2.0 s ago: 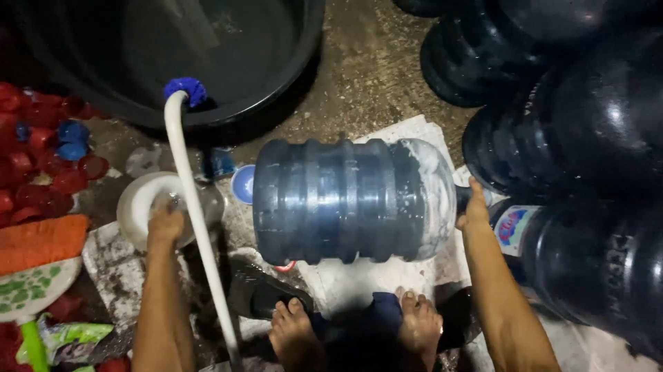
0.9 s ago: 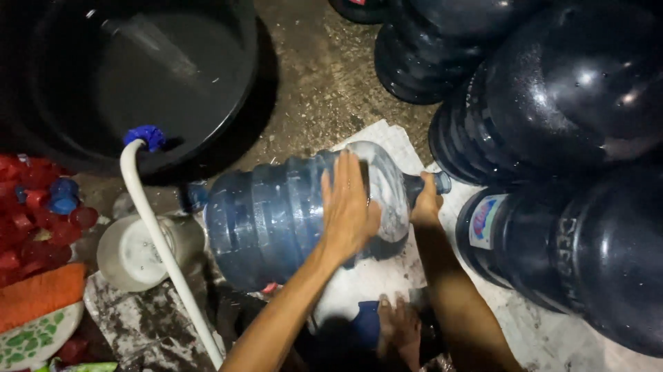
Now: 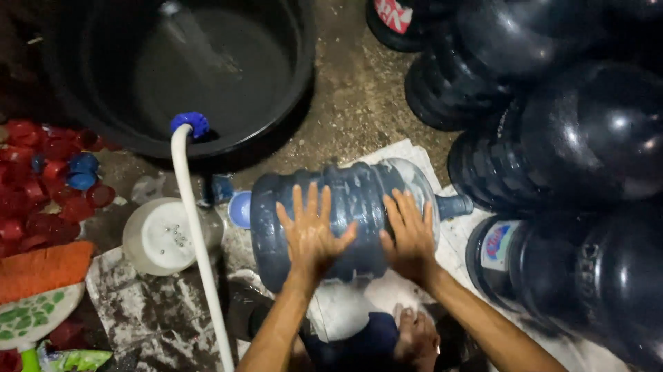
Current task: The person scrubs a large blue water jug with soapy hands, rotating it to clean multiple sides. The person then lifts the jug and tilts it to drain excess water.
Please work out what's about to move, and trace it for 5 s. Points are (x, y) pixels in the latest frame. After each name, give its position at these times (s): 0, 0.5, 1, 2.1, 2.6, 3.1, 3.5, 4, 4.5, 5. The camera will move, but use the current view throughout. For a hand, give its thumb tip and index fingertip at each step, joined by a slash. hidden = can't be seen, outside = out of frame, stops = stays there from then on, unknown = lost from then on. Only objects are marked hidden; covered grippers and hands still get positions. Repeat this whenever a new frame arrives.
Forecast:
large translucent blue water jug: (347, 222) (343, 218) (343, 212) (346, 204) (374, 223) (371, 222) (373, 224) (365, 223) stops
dark scouring sponge: (390, 222) (393, 240) (393, 234) (399, 216) (394, 181) (427, 173) (391, 172) (417, 174) (407, 177) (422, 179)
left hand: (354, 224)/(327, 190) (354, 214)/(320, 186) (355, 199)/(317, 173) (347, 173)/(308, 166) (384, 254)/(366, 207) (382, 252)/(370, 215) (382, 253)/(369, 216) (376, 256)/(363, 213) (382, 253)/(366, 212) (380, 259)/(364, 213)
right hand: (381, 230)/(386, 197) (386, 251)/(393, 214) (385, 242)/(394, 206) (391, 221)/(399, 194) (386, 196)/(396, 162) (423, 180)/(433, 161) (383, 181)/(394, 149) (407, 183)/(430, 164) (385, 177)/(427, 163) (412, 174)/(441, 172)

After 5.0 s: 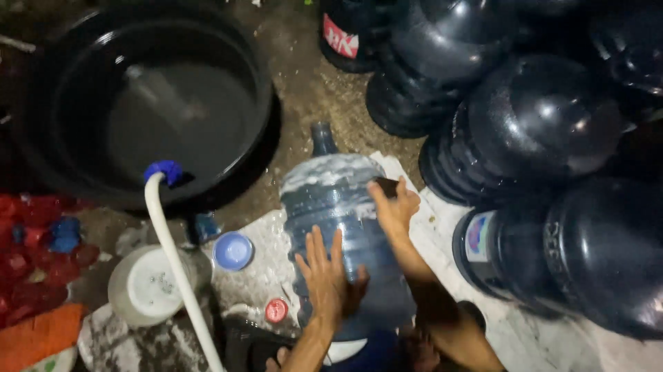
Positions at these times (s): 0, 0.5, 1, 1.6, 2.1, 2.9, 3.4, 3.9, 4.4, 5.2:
large translucent blue water jug: (343, 240) (344, 237) (340, 239) (337, 245) (344, 244) (357, 234) stops
dark scouring sponge: (386, 187) (376, 196) (362, 209) (350, 210) (370, 202) (381, 192) (364, 194) (356, 191) (364, 198) (379, 197)
left hand: (360, 272)/(336, 230) (353, 264)/(333, 231) (346, 265)/(323, 234) (347, 271)/(324, 239) (336, 261)/(325, 237) (365, 266)/(365, 243) (366, 267)/(370, 252) (377, 269)/(377, 261) (382, 274)/(381, 261) (371, 276)/(370, 262)
right hand: (374, 185)/(403, 177) (358, 205)/(382, 178) (344, 229)/(362, 188) (334, 230)/(346, 191) (354, 213)/(373, 179) (363, 202)/(377, 174) (344, 208)/(355, 173) (336, 228)/(341, 180) (347, 221)/(355, 185) (364, 221)/(376, 179)

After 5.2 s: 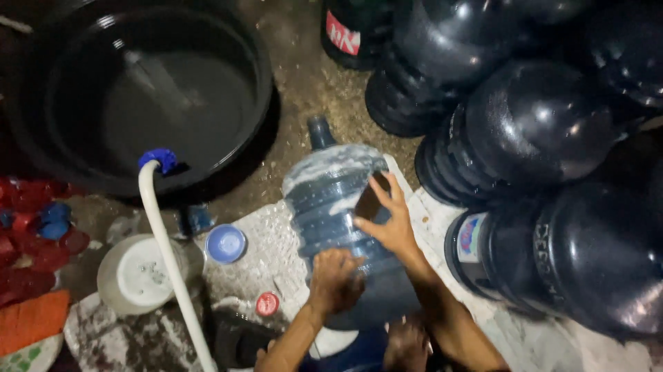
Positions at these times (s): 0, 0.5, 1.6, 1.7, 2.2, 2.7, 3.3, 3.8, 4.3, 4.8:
large translucent blue water jug: (350, 232) (348, 234) (348, 231) (349, 230) (350, 232) (336, 236) (330, 242) (328, 244) (333, 237) (343, 235)
dark scouring sponge: (372, 197) (382, 195) (380, 212) (369, 214) (398, 199) (374, 211) (376, 205) (371, 207) (363, 199) (384, 188)
left hand: (360, 275)/(359, 260) (353, 277)/(353, 261) (358, 274)/(356, 259) (359, 274)/(353, 260) (354, 280)/(353, 263) (342, 278)/(328, 253) (340, 275)/(319, 242) (344, 283)/(319, 246) (359, 277)/(353, 263) (359, 270)/(345, 255)
right hand: (356, 220)/(370, 179) (365, 209)/(382, 178) (361, 221)/(378, 195) (349, 234)/(367, 200) (393, 199)/(404, 193) (358, 227)/(373, 198) (370, 206)/(381, 197) (361, 207)/(377, 194) (344, 215)/(361, 184) (368, 190)/(394, 173)

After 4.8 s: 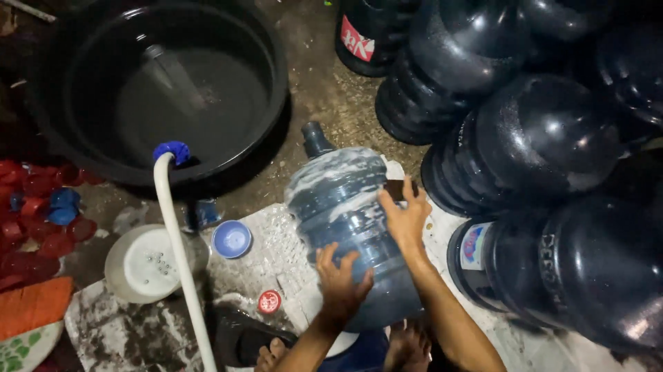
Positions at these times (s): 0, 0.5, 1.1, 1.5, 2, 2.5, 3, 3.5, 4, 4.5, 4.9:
large translucent blue water jug: (354, 235) (361, 230) (346, 243) (347, 240) (350, 240) (355, 238) (354, 243) (344, 243) (342, 244) (351, 246) (352, 249)
dark scouring sponge: (398, 190) (394, 187) (382, 184) (347, 209) (366, 197) (378, 190) (364, 200) (355, 205) (355, 214) (377, 212) (376, 218)
left hand: (369, 270)/(355, 254) (339, 268)/(310, 245) (355, 259)/(294, 244) (363, 263)/(301, 245) (371, 261)/(309, 238) (374, 261)/(311, 236) (363, 267)/(300, 242) (347, 273)/(290, 249) (336, 279)/(281, 252) (350, 278)/(291, 249) (348, 281)/(289, 253)
right hand: (382, 191)/(408, 177) (377, 194)/(401, 172) (376, 186)/(383, 175) (331, 241)/(337, 202) (350, 210)/(363, 181) (357, 199)/(380, 174) (341, 212)/(362, 181) (345, 235)/(367, 180) (342, 241)/(351, 202) (361, 225)/(372, 197) (364, 240)/(370, 203)

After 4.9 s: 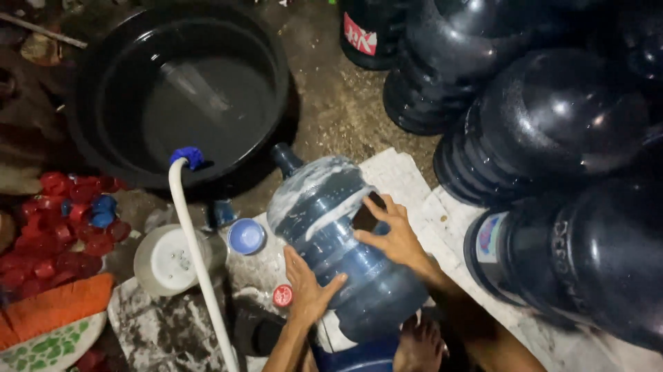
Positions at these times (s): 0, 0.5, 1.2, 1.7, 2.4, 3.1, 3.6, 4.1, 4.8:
large translucent blue water jug: (347, 244) (349, 240) (365, 226) (368, 227) (350, 231) (352, 219) (352, 222) (354, 216) (358, 218)
dark scouring sponge: (369, 213) (386, 191) (397, 188) (406, 187) (373, 201) (391, 191) (354, 196) (317, 202) (329, 190)
left hand: (345, 276)/(288, 249) (348, 270)/(292, 245) (354, 260)/(322, 249) (401, 290)/(340, 232) (393, 212)/(382, 178) (395, 210)/(402, 191) (386, 182)/(388, 167) (321, 195)/(322, 202) (337, 192)/(336, 183)
right hand: (357, 235)/(364, 197) (379, 193)/(391, 183) (379, 198)/(400, 176) (392, 191)/(409, 172) (364, 226)/(382, 189) (365, 245)/(401, 198) (348, 251)/(387, 203) (360, 249)/(399, 194) (357, 257)/(404, 206)

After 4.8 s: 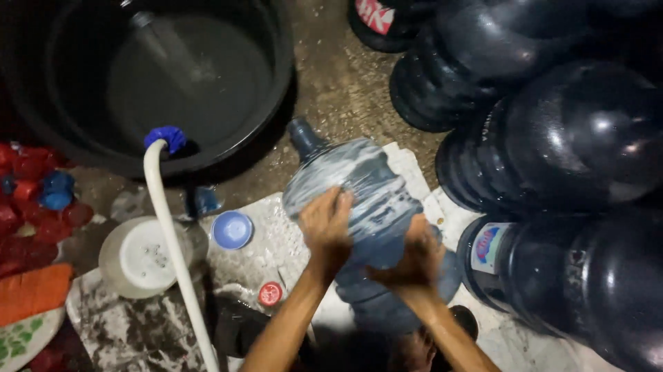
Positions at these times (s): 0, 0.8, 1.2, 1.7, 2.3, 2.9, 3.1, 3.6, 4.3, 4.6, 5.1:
large translucent blue water jug: (368, 229) (353, 229) (353, 217) (354, 215) (354, 218) (350, 225) (352, 230) (360, 216) (355, 208) (358, 206) (353, 209)
dark scouring sponge: (341, 199) (330, 241) (325, 259) (325, 244) (152, 252) (167, 253) (342, 242) (374, 235) (356, 269) (385, 214) (406, 180)
left hand: (349, 202)/(350, 193) (365, 204)/(373, 193) (331, 254)/(336, 264) (334, 239)/(334, 248) (160, 255)/(150, 252) (169, 267)/(171, 233) (358, 260)/(364, 244) (379, 247)/(396, 221) (363, 272)/(373, 264) (401, 229)/(405, 202) (420, 193)/(415, 166)
right hand: (361, 269)/(413, 216) (369, 260)/(391, 188) (389, 226)/(399, 170) (393, 216)/(401, 167) (385, 242)/(422, 210) (390, 232)/(413, 192) (407, 212)/(413, 194) (419, 200)/(419, 185) (422, 180)/(418, 173) (424, 181)/(424, 173) (421, 189)/(422, 178)

